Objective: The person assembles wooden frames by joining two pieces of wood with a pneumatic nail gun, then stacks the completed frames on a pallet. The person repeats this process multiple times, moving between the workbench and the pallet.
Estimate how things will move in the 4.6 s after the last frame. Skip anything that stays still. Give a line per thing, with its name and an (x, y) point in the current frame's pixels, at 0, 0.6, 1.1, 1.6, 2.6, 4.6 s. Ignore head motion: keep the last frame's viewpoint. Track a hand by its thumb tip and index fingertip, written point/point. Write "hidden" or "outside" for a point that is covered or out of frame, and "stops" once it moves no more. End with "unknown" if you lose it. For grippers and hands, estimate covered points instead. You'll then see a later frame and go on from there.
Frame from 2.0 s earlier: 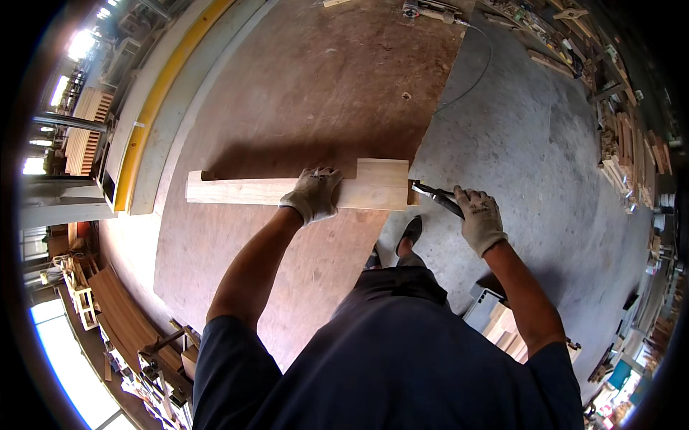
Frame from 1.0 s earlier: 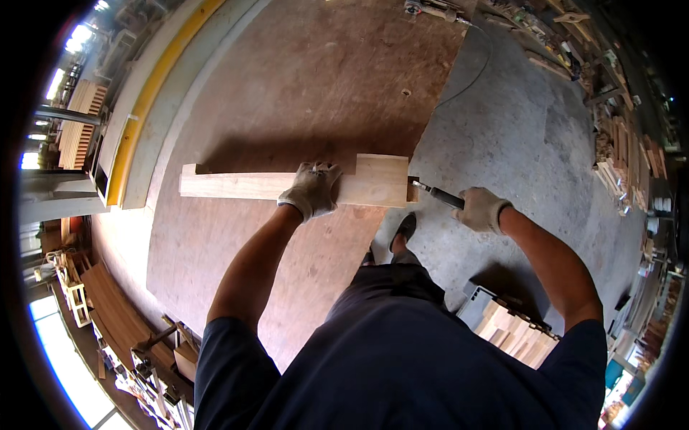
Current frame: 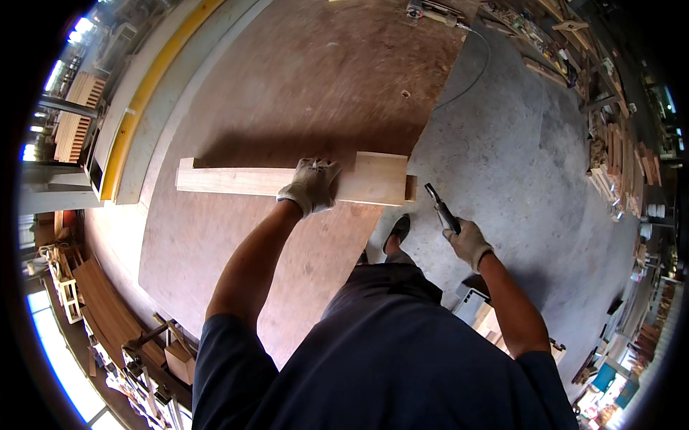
wooden beam with block ends: (297, 182) (295, 181) (295, 183) (295, 183) (296, 185) (254, 171)
pliers: (444, 212) (436, 204) (436, 202) (438, 204) (439, 220) (456, 277)
left hand: (330, 190)/(335, 172) (332, 190)/(336, 173) (331, 188)/(335, 174) (334, 181)/(336, 175) (328, 194)/(333, 175) (284, 189)/(294, 157)
right hand: (444, 233)/(447, 226) (462, 211)/(460, 185) (464, 203)/(460, 178) (462, 212)/(459, 197) (432, 239)/(424, 238) (451, 284)/(449, 287)

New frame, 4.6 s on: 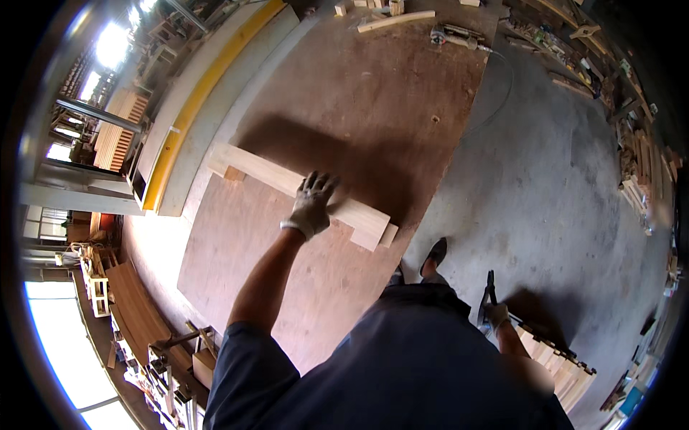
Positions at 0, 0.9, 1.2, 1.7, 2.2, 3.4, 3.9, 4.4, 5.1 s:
wooden beam with block ends: (298, 189) (330, 186) stops
pliers: (489, 298) (468, 257) (463, 248) (462, 226) (462, 225) (455, 244) (462, 242) (464, 236) (466, 241)
left hand: (325, 207)/(335, 178) (383, 218)/(390, 187) (382, 215)/(387, 186) (382, 205)/(390, 189) (384, 206)/(389, 187) (383, 211)/(388, 189) (384, 204)/(389, 187) stops
right hand: (483, 305)/(482, 308) (468, 274)/(469, 274) (468, 265)/(472, 261) (483, 241)/(486, 223) (484, 235)/(483, 212) (453, 261)/(450, 262) (463, 260)/(466, 258) (484, 249)/(486, 226) (471, 256)/(484, 251)

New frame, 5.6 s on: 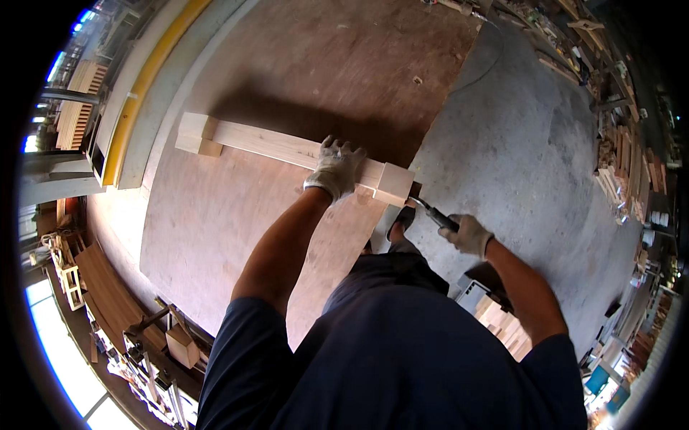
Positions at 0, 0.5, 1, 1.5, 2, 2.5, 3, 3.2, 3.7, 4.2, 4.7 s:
wooden beam with block ends: (295, 150) (294, 151) (295, 150) (290, 173) (291, 149) (295, 145) stops
pliers: (438, 216) (434, 222) (454, 235) (451, 242) (449, 227) (441, 188) (438, 183) (439, 184) (441, 184) (443, 197) (431, 203)
left hand: (353, 172)/(362, 152) (352, 173)/(359, 150) (341, 182)/(344, 150) (339, 202)/(334, 158) (345, 174)/(336, 148) (351, 183)/(353, 144) stops
right hand: (439, 233)/(447, 235) (432, 240)/(425, 240) (448, 246)/(445, 248) (447, 252)/(444, 256) (445, 242)/(442, 246) (453, 207)/(459, 187) (464, 198)/(464, 173) (465, 198)/(469, 174) (462, 202)/(467, 185) (444, 214)/(452, 219) (422, 222)/(417, 225)

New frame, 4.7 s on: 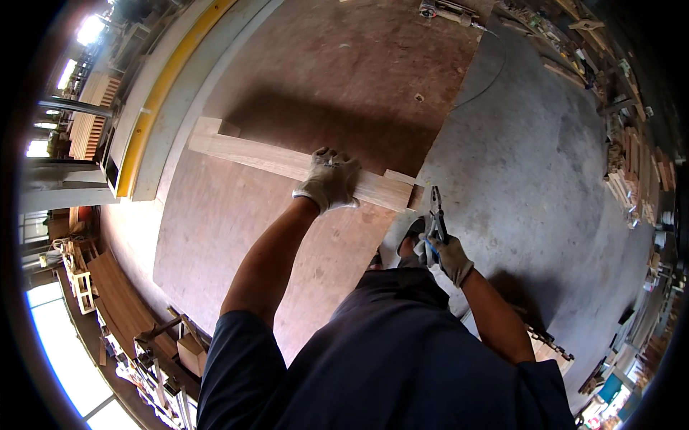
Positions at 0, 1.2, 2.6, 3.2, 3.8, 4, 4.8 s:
wooden beam with block ends: (303, 167) (298, 165) (303, 166) (290, 161) (290, 156) (291, 168) (320, 212)
pliers: (436, 219) (438, 213) (438, 224) (449, 175) (350, 106) stops
left hand: (354, 203)/(356, 167) (358, 199)/(358, 166) (354, 196)/(357, 166) (363, 194)/(364, 169) (366, 193)/(367, 165) (360, 196)/(362, 176) (353, 250)/(342, 242)
right hand: (427, 239)/(423, 242) (459, 229)/(463, 210) (437, 243)/(436, 242) (448, 186)/(453, 192) (421, 171)/(433, 169) (432, 182)/(419, 197) (446, 242)/(441, 242)

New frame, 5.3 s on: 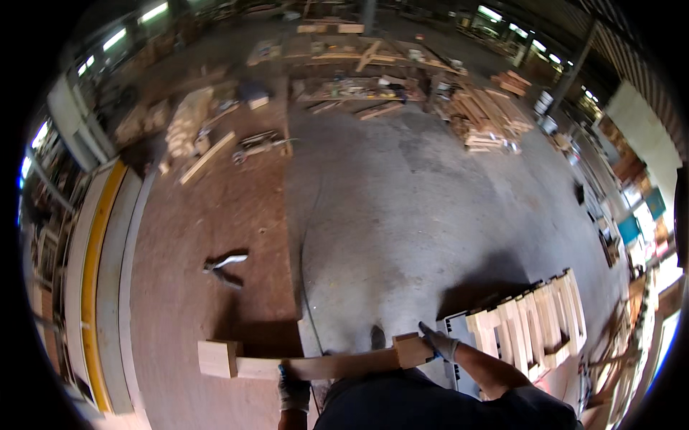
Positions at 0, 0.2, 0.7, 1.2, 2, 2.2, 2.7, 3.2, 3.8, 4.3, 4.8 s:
wooden beam with block ends: (312, 367) (323, 366) (377, 326) (428, 301) (467, 239) (480, 233) (515, 234) (539, 237) (550, 255) (559, 269) (594, 288)
left hand: (280, 369)/(292, 361) (291, 372)/(287, 358) (355, 329)/(357, 315) (401, 290)/(397, 288) (471, 219)/(470, 228) (487, 215)/(482, 224) (523, 215)/(517, 227) (551, 224)/(547, 234) (564, 243)/(561, 253) (572, 259)/(569, 266) (593, 278)/(593, 287)
right hand: (419, 325)/(416, 344) (417, 330)/(416, 343) (472, 327)/(459, 331) (496, 339)/(486, 341) (495, 327)/(483, 325) (502, 319)/(492, 316) (520, 316)/(511, 314) (518, 302)/(513, 298) (505, 301)/(501, 298) (509, 281)/(508, 279) (548, 274)/(539, 280)

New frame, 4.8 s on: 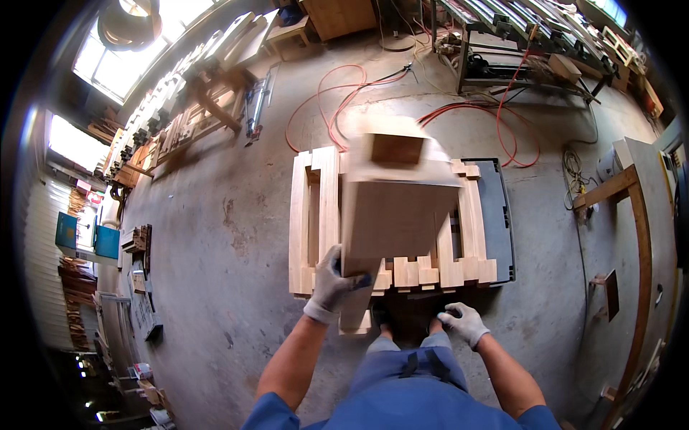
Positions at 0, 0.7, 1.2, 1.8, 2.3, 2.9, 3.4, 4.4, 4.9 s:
wooden beam with block ends: (368, 245) (429, 252) (426, 253) (409, 218) (398, 219) stops
left hand: (374, 273)/(360, 250) (437, 231)/(428, 242) (421, 256)/(419, 260) (377, 365)/(370, 362) (375, 375)/(368, 370) (374, 375)/(364, 372) (373, 373)/(364, 370) (374, 348)/(370, 349) (381, 347)/(378, 347)
right hand: (439, 317)/(446, 309) (414, 340)/(433, 320) (418, 315)/(437, 298) (407, 249)/(421, 238) (393, 252)/(414, 240) (396, 250)/(414, 241) (401, 261)/(415, 249) (471, 309)/(474, 308) (491, 324)/(494, 325)

